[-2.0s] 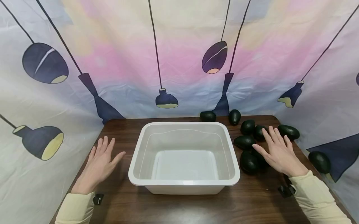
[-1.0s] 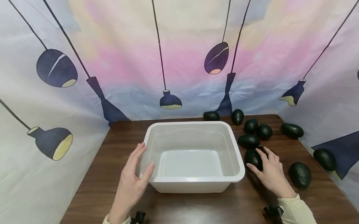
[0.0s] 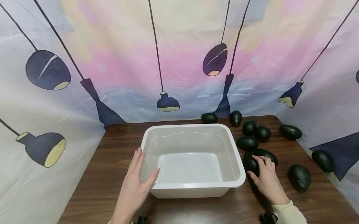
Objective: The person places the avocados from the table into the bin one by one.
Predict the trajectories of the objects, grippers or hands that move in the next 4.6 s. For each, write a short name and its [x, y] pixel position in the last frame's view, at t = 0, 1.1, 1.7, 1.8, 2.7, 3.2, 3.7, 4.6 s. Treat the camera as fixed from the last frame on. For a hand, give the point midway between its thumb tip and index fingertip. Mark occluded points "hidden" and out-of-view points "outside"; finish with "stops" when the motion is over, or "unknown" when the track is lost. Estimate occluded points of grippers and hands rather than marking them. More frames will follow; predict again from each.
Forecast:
dark green avocado: [251, 163] [258, 153] [255, 151] [252, 153] [236, 158] [234, 160] [231, 162] [209, 171]
right hand: [247, 164] [258, 152] [258, 152] [255, 153] [235, 157] [232, 159] [227, 160] [236, 158]

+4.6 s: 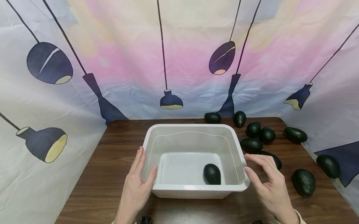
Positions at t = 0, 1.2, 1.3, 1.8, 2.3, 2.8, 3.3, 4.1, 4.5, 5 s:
dark green avocado: [304, 182] [304, 182] [304, 182] [302, 179] [302, 180] [303, 180] [307, 173] [305, 161] [298, 158] [286, 156]
right hand: [241, 162] [312, 173] [311, 176] [306, 178] [305, 178] [306, 177] [313, 172] [311, 160] [304, 159] [293, 158]

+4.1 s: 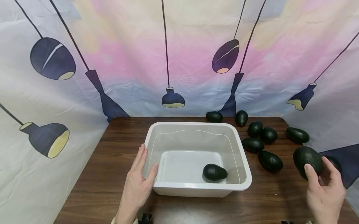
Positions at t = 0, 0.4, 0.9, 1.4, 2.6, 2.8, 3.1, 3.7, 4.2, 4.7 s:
dark green avocado: [308, 162] [301, 159] [289, 157] [273, 158] [237, 171] [236, 171] [234, 172] [201, 170] stops
right hand: [314, 161] [307, 160] [295, 159] [279, 159] [230, 165] [228, 166] [225, 167] [231, 166] [262, 152] [292, 154]

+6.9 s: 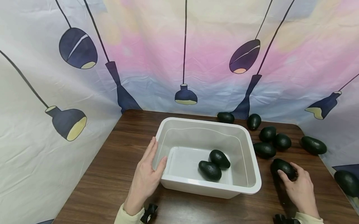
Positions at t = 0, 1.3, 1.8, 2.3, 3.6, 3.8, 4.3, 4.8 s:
dark green avocado: [283, 170] [290, 153] [285, 151] [277, 152] [223, 177] stops
right hand: [284, 167] [294, 155] [291, 154] [283, 156] [257, 157] [257, 156] [258, 151] [280, 139]

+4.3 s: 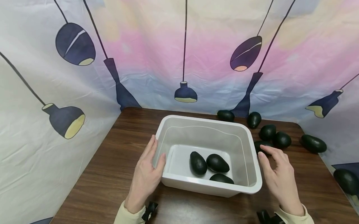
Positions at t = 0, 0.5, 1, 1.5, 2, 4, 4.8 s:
dark green avocado: [263, 147] [263, 147] [263, 147] [265, 146] [265, 146] [309, 120] [307, 122]
left hand: [156, 147] [162, 141] [165, 147] stops
right hand: [258, 150] [280, 138] [270, 140] [261, 146] [264, 148] [313, 125] [302, 127]

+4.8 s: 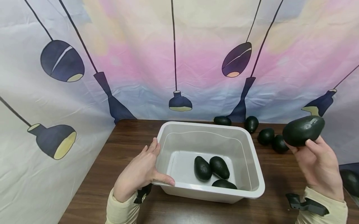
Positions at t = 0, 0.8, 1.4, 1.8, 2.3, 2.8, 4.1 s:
dark green avocado: [303, 131] [283, 139] [268, 141] [257, 144] [247, 148] [240, 153] [226, 172]
right hand: [299, 131] [281, 141] [267, 143] [257, 143] [244, 148] [236, 151] [286, 140]

